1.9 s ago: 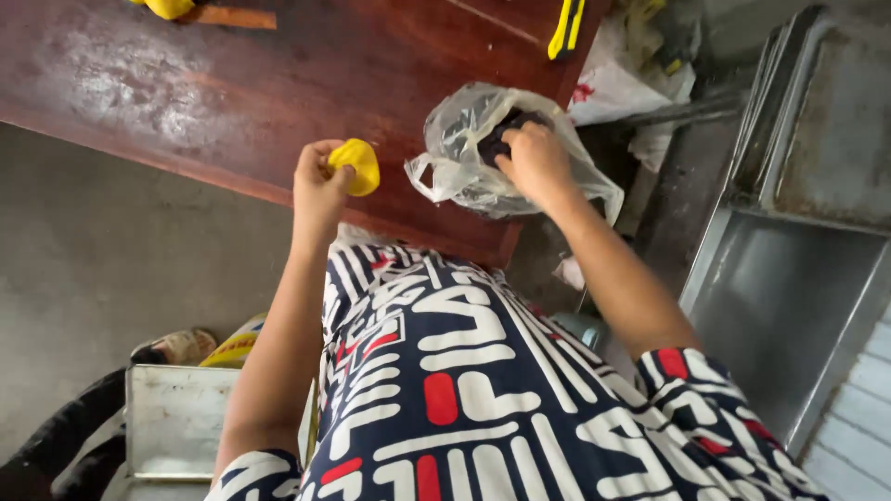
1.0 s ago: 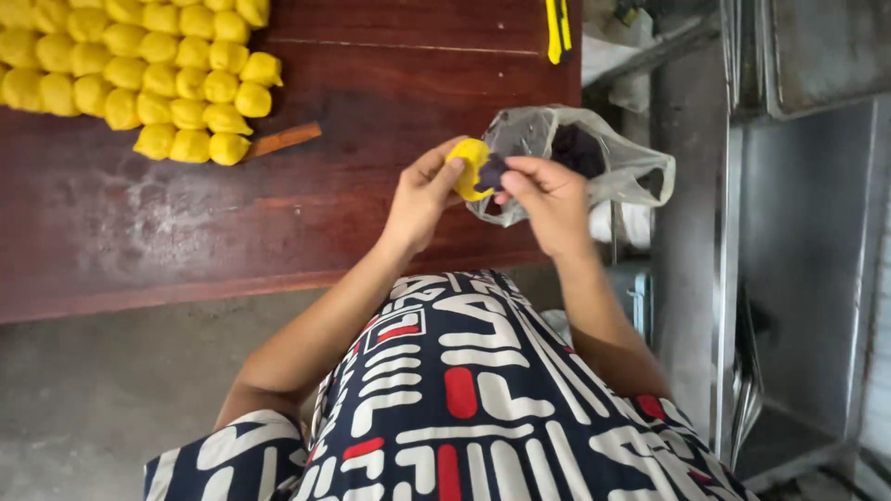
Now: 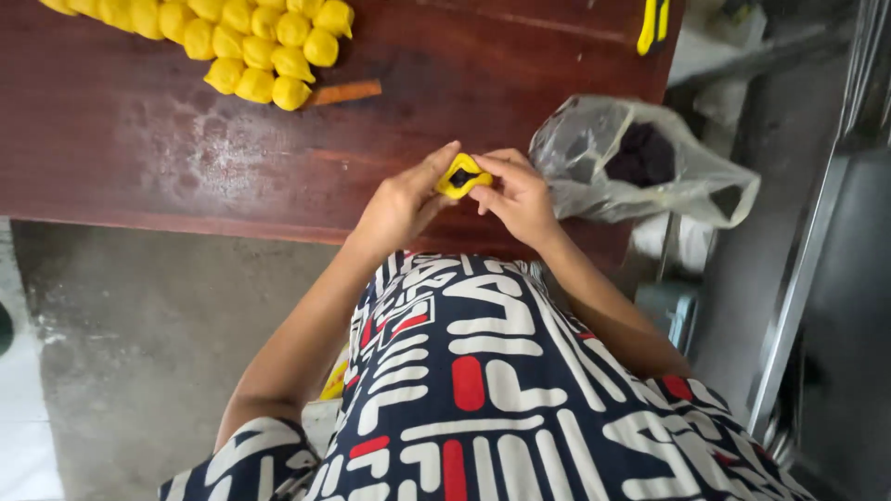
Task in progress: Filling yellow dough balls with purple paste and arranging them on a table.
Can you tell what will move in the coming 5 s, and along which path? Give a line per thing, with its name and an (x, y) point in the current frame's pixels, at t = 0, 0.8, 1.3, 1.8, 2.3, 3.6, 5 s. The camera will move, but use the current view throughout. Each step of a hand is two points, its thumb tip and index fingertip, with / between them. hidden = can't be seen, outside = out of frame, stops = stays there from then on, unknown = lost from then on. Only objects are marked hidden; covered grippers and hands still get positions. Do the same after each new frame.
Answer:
yellow dough ball: (462, 177) (456, 157) (460, 167) (505, 186) outside outside outside
yellow dough ball: (290, 93) (290, 93) (290, 93) (290, 93) (290, 93) (290, 93) outside
left hand: (455, 205)/(455, 149) (447, 170)/(446, 156) (423, 150)/(417, 119) (438, 145)/(434, 117) (400, 116)/(397, 92) (402, 64)/(406, 37) (348, 94)/(340, 69)
right hand: (475, 194)/(473, 161) (465, 174)/(466, 158) (450, 154)/(460, 107) (497, 198)/(504, 158) outside outside outside

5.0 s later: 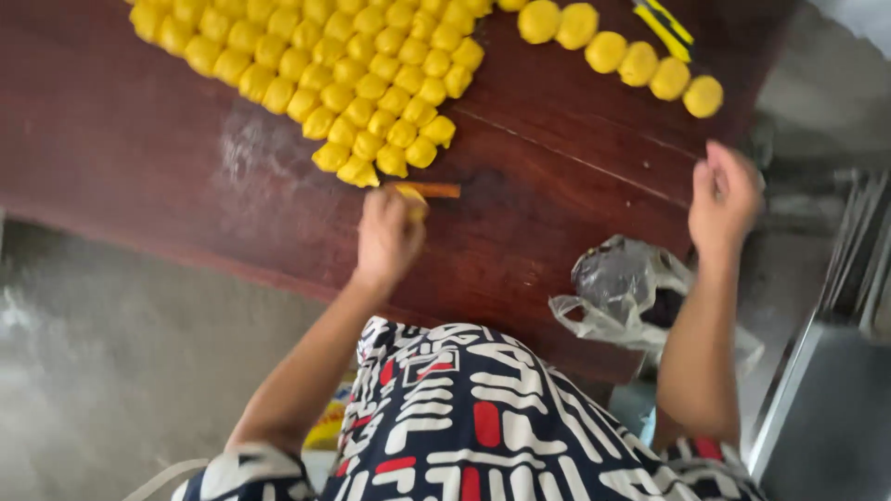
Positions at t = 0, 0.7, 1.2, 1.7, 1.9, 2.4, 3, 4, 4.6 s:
yellow dough ball: (412, 202) (458, 152) (477, 261) (505, 293) (515, 298) (499, 270) (655, 333) (516, 296) (522, 294)
clear plastic bag of purple paste: (633, 292) (663, 312) (641, 289) stops
left hand: (416, 216)/(417, 199) (464, 151)/(461, 142) (479, 265)/(493, 243) (556, 246)/(568, 212) (556, 254)/(564, 233) (491, 275)/(488, 253) (633, 326)/(640, 306) (500, 299)/(512, 285) (503, 298)/(515, 279)
right hand: (703, 167)/(710, 151) (804, 378)/(810, 366) (701, 342)/(702, 328) (703, 324)/(704, 312) (665, 319)/(683, 297) (656, 304)/(667, 300) (669, 358)/(675, 338) (516, 311)/(523, 283) (518, 301)/(523, 288)

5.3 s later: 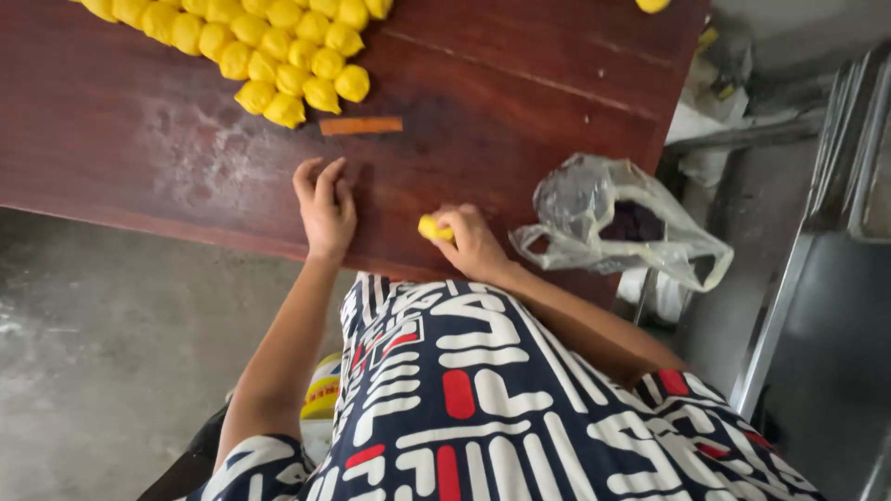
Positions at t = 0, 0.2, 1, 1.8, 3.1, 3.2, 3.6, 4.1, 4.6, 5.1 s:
yellow dough ball: (434, 227) (451, 91) outside stops
yellow dough ball: (352, 84) (352, 84) (379, 130) (422, 198) (456, 219) (462, 225) (555, 216) (598, 232) (537, 232) (533, 233)
lump of purple paste: hidden hidden hidden hidden hidden hidden (722, 254) (615, 244) (552, 242) hidden
left hand: (344, 184)/(343, 164) (346, 175)/(347, 156) (360, 123)/(367, 112) (419, 199)/(421, 174) (464, 230)/(460, 207) (471, 231)/(471, 211) (570, 229)/(573, 200) (616, 252)/(619, 226) (539, 241)/(550, 206) (529, 240)/(541, 231)
right hand: (439, 230)/(446, 208) (463, 104)/(463, 67) (474, 140)/(473, 121) (656, 242)/(653, 229) (669, 256)/(667, 240) (678, 257)/(674, 241) (731, 269)/(727, 242) (619, 261)/(630, 224) (562, 268)/(576, 228) (547, 264)/(560, 230)

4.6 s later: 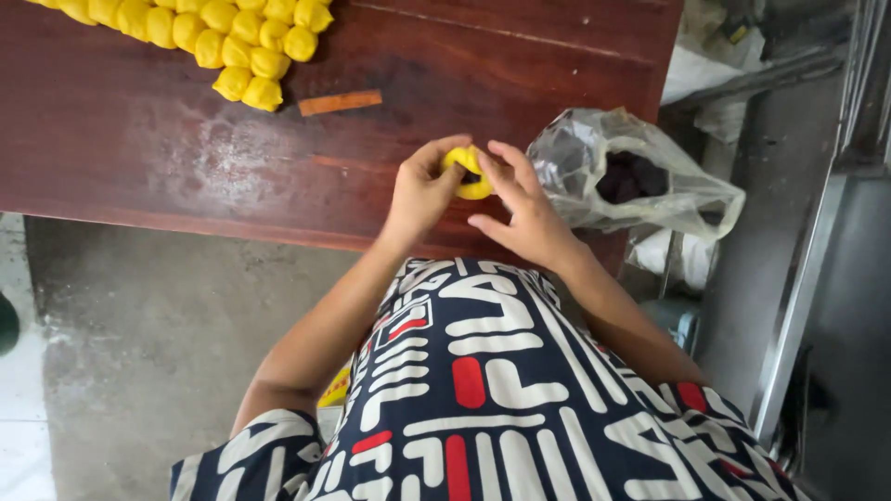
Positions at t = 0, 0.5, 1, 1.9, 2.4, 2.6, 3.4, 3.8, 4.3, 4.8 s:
yellow dough ball: (468, 173) (476, 178) (454, 180) (447, 83) (442, 22) outside hidden hidden hidden hidden
yellow dough ball: (262, 93) (262, 93) (262, 93) (262, 93) (262, 93) (262, 93) (434, 191) (433, 217) (361, 210) (418, 209)
yellow dough ball: (232, 82) (232, 82) (232, 82) (232, 82) (232, 82) (232, 82) (348, 181) (406, 231) (331, 218) (201, 124)
left hand: (461, 178)/(468, 139) (463, 183)/(473, 172) (446, 188)/(452, 173) (403, 164)/(401, 139) (384, 159)/(384, 135) (340, 149)/(336, 124) (419, 223)/(430, 187) (404, 250)/(405, 212) (339, 224)/(330, 201) (398, 186)/(380, 151)
right hand: (482, 202)/(483, 154) (482, 206)/(491, 168) (462, 192)/(463, 181) (449, 175)/(462, 125) (448, 38)/outside outside (523, 167)/(525, 151) (448, 224)/(438, 202) (380, 219)/(365, 197) (441, 225)/(438, 166)

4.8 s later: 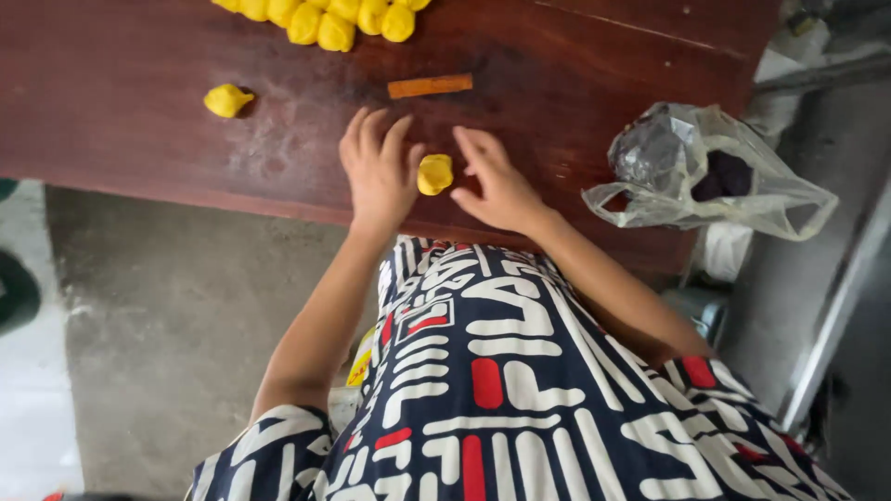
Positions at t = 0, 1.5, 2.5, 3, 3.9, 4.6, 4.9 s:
yellow dough ball: (434, 174) (499, 144) (596, 146) (549, 151) (499, 143) (521, 145) (530, 145)
yellow dough ball: (227, 100) (227, 100) (227, 100) (227, 100) (227, 100) (227, 100) (244, 56)
lump of purple paste: hidden hidden (603, 145) (548, 153) hidden hidden hidden
left hand: (416, 148)/(401, 111) (502, 138)/(491, 116) (593, 157)/(597, 126) (532, 184)/(541, 123) (482, 159)/(488, 146) (423, 117)/(410, 86) (259, 69)/(217, 31)
right hand: (456, 192)/(458, 130) (677, 163)/(683, 147) (610, 159)/(628, 117) (556, 170)/(563, 131) (508, 156)/(503, 141) (524, 142)/(550, 89) (525, 164)/(535, 120)

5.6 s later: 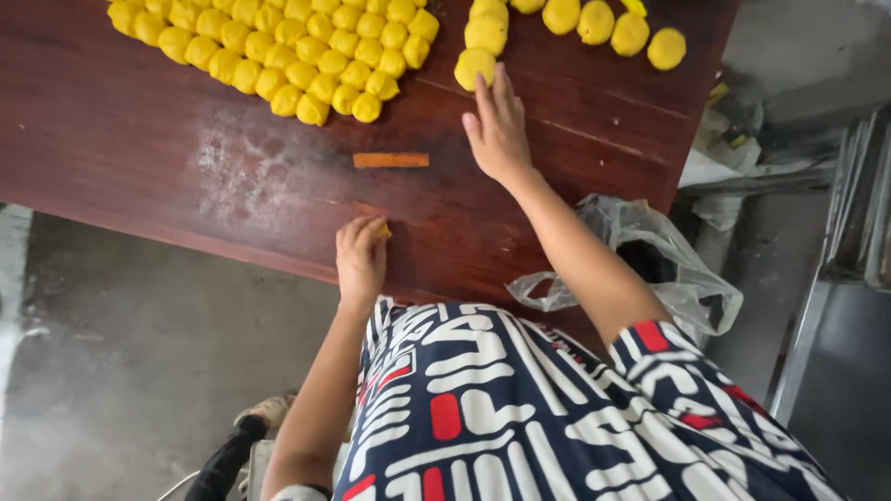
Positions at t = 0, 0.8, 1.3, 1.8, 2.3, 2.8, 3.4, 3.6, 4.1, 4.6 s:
yellow dough ball: (475, 68) (490, 85) stops
yellow dough ball: (383, 231) (393, 194) (399, 174) (475, 268) (534, 308) (553, 306) (575, 303) (556, 290) (531, 292) (704, 402)
lump of purple paste: hidden hidden hidden hidden hidden hidden hidden hidden (689, 270) (546, 261)
left hand: (387, 240)/(382, 216) (458, 236)/(457, 211) (387, 136)/(374, 125) (430, 211)/(418, 195) (460, 262)/(459, 255) (459, 212)/(451, 182) (468, 222)/(464, 194) (464, 247)/(457, 221) (450, 263)/(441, 240) (536, 258)/(542, 230)
right hand: (468, 121)/(485, 77) (678, 299)/(682, 288) (631, 254)/(632, 238) (634, 271)/(633, 258) (656, 284)/(657, 270) (694, 280)/(693, 270) (643, 274)/(650, 270) (658, 282)/(661, 276) (695, 278)/(686, 262) (554, 277)/(558, 266)

